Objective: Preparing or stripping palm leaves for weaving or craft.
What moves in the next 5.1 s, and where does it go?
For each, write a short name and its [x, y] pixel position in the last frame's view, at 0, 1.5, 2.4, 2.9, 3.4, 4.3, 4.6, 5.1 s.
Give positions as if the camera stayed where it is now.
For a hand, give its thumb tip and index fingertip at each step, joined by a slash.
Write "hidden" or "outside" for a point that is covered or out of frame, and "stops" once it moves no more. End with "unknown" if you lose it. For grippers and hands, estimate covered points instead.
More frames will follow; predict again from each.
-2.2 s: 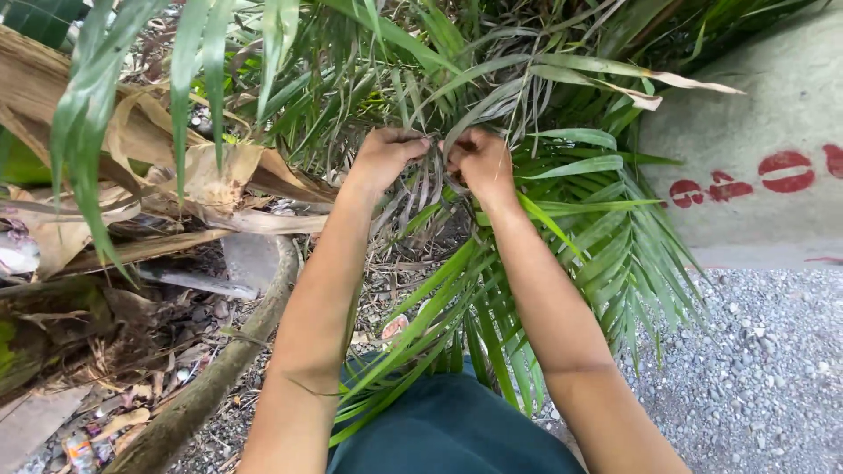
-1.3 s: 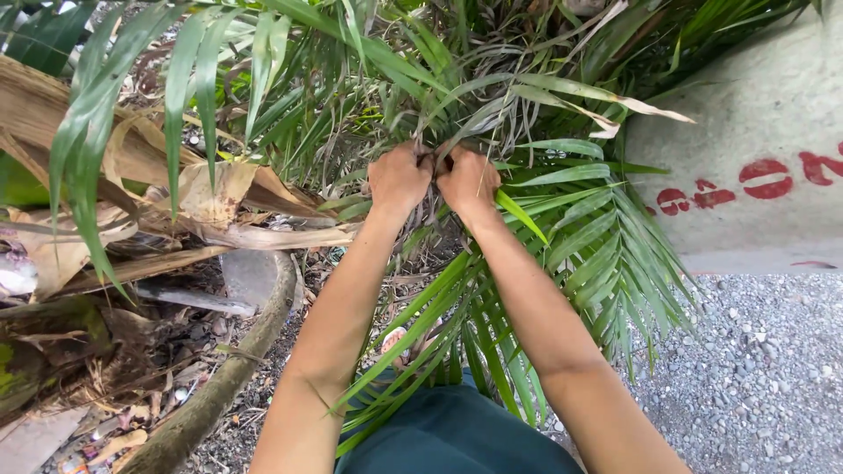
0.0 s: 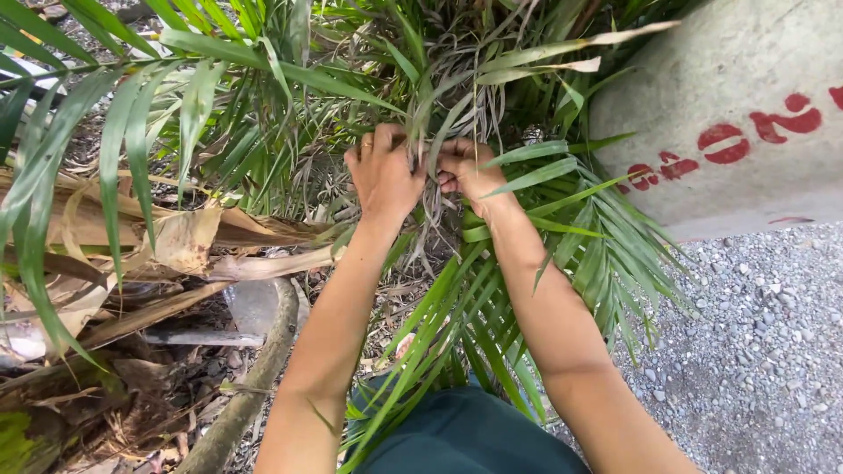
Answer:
small dried palm leaf piece: [432, 198] [446, 184] [382, 160] [224, 240] hidden hidden hidden hidden
dried grey palm frond: [468, 90] [468, 90] [468, 90] [468, 90] [468, 90] [468, 90] [460, 115] [466, 137]
left hand: [426, 160]/[421, 149] [451, 166]/[448, 149] [353, 159]/[345, 137] [166, 259]/[131, 269] [325, 193]/[306, 160] [453, 110]/[444, 90] [455, 113]/[449, 110] [460, 140]/[457, 142]
right hand: [436, 159]/[433, 155] [457, 141]/[447, 158] [384, 130]/[382, 128] [268, 231]/[251, 202] [371, 135]/[357, 116] [469, 141]/[460, 134] [476, 122]/[469, 117] [467, 130]/[468, 136]

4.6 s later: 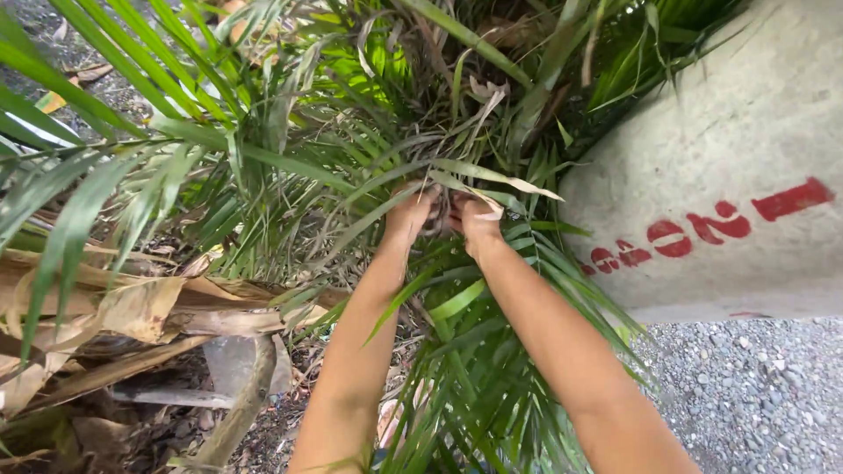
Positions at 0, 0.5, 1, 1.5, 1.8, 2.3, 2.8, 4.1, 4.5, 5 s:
dried grey palm frond: [444, 191] [448, 213] [458, 232] [461, 225] [456, 232] [452, 242] [500, 148] [501, 159] [468, 135] [501, 127]
left hand: [438, 189]/[434, 185] [441, 217]/[439, 218] [449, 208]/[442, 213] [464, 203]/[468, 205] [458, 196]/[465, 202] [452, 210]/[447, 214] [443, 226]/[442, 176] [410, 217]/[409, 205] [408, 207]/[399, 175] [414, 253]/[354, 182]
right hand: [459, 197]/[452, 193] [450, 205]/[451, 210] [464, 227]/[463, 231] [463, 220]/[456, 220] [459, 217]/[453, 221] [466, 218]/[454, 197] [469, 183]/[470, 163] [439, 218]/[429, 202] [426, 225]/[411, 225] [495, 185]/[483, 199]

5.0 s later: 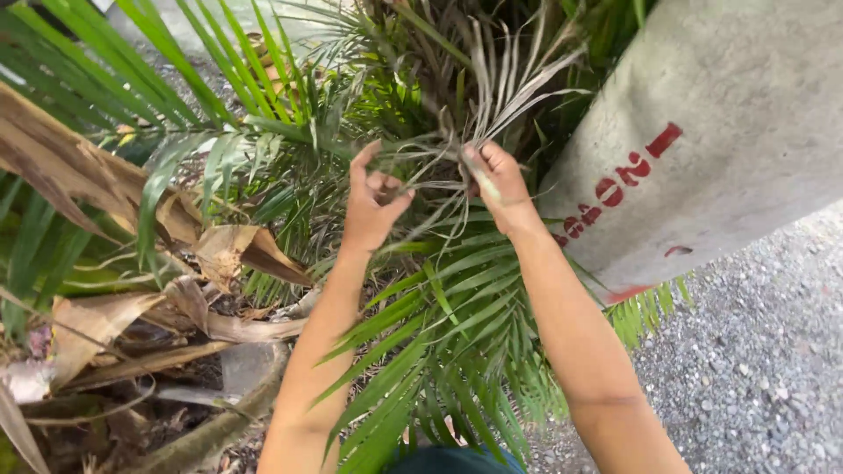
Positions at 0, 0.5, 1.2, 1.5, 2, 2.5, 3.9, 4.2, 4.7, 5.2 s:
dried grey palm frond: [479, 129] [427, 121] [311, 168] [199, 232] [215, 275] hidden hidden hidden hidden hidden
left hand: [412, 195]/[376, 145] [387, 157]/[333, 98] [228, 169]/[229, 163] [119, 249]/[117, 241] [141, 337]/[93, 322] [95, 322]/[51, 289] [385, 220]/[386, 199] [391, 221]/[384, 198] [403, 230]/[389, 216] [398, 233]/[390, 213]
right hand: [467, 149]/[461, 160] [417, 154]/[406, 154] [312, 189]/[308, 196] [210, 269]/[207, 274] [213, 322]/[199, 314] [203, 331]/[202, 318] [430, 253]/[435, 233] [443, 244]/[447, 229] [427, 204]/[438, 199] [402, 215]/[410, 197]

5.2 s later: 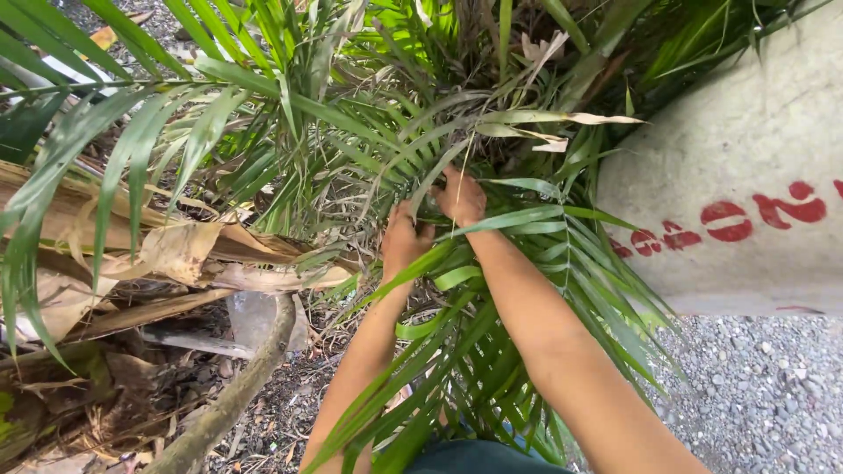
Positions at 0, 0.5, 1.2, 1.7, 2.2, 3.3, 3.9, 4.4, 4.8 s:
thin dried palm leaflet strip: hidden hidden hidden hidden hidden hidden hidden [440, 162] [470, 163]
left hand: [430, 225]/[420, 198] [456, 211]/[445, 182] [451, 210]/[443, 196] [455, 224]/[445, 199] [458, 221]/[456, 213] [125, 365]/[99, 345] [336, 254]/[330, 231] [420, 205]/[414, 194] [464, 205]/[455, 220]
right hand: [430, 189]/[441, 165] [503, 169]/[502, 160] [478, 190]/[475, 184] [455, 198]/[462, 191] [469, 210]/[464, 208] [151, 309]/[146, 312] [417, 218]/[409, 213] [454, 185]/[436, 176] [485, 195]/[476, 188]

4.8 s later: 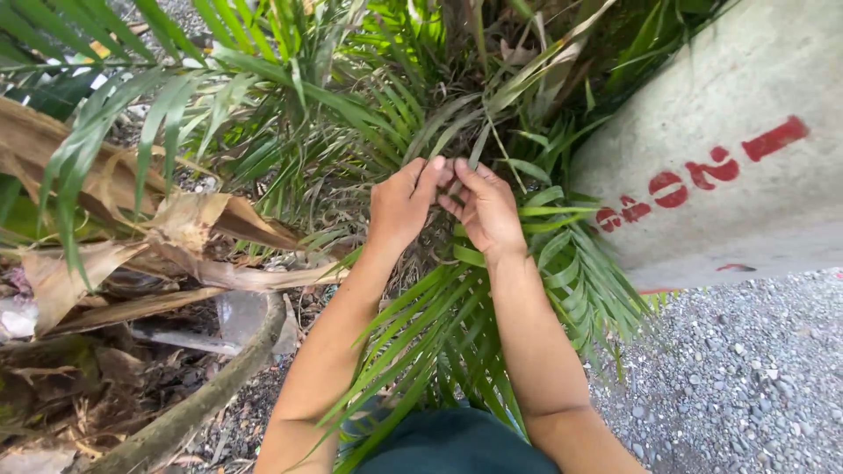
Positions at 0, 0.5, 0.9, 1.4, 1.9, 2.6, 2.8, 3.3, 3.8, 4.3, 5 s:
thin dried palm leaflet strip: [450, 134] [447, 142] [454, 223] [452, 214] [480, 232] [477, 206] [476, 198] [458, 217] [483, 186] [485, 149] [388, 143]
left hand: [444, 168]/[437, 184] [482, 212]/[457, 210] [496, 148]/[493, 149] [482, 156]/[483, 151] [499, 163]/[499, 157] [467, 151]/[479, 147] [478, 160]/[480, 153] [489, 191]/[490, 181] [487, 189]/[486, 182] [472, 136]/[469, 130] [368, 168]/[361, 147]
right hand: [463, 162]/[456, 158] [488, 181]/[494, 176] [491, 191]/[490, 185] [497, 168]/[489, 154] [503, 163]/[494, 169] [516, 153]/[516, 146] [510, 161]/[507, 155] [499, 181]/[500, 179] [496, 184]/[497, 181] [496, 197]/[504, 193] [367, 191]/[363, 189]

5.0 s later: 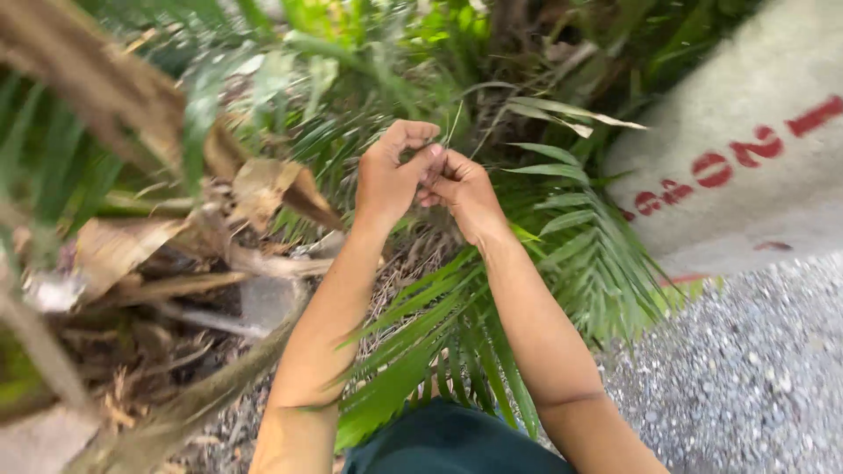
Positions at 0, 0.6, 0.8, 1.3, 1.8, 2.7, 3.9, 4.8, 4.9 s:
thin dried palm leaflet strip: [450, 129] [213, 261] hidden hidden hidden hidden hidden hidden hidden
left hand: [433, 149]/[427, 131] [231, 212]/[213, 198] [282, 189]/[284, 189] [412, 182]/[412, 173] [431, 178]/[415, 169] [443, 176]/[446, 187] [446, 139]/[458, 156] [245, 205]/[215, 157] [259, 200]/[251, 159]
right hand: [424, 173]/[421, 171] [260, 246]/[256, 237] [317, 188]/[316, 200] [464, 173]/[459, 168] [462, 192]/[457, 190] [445, 191]/[444, 189] [463, 164]/[462, 161] [329, 226]/[321, 207] [332, 221]/[324, 209]

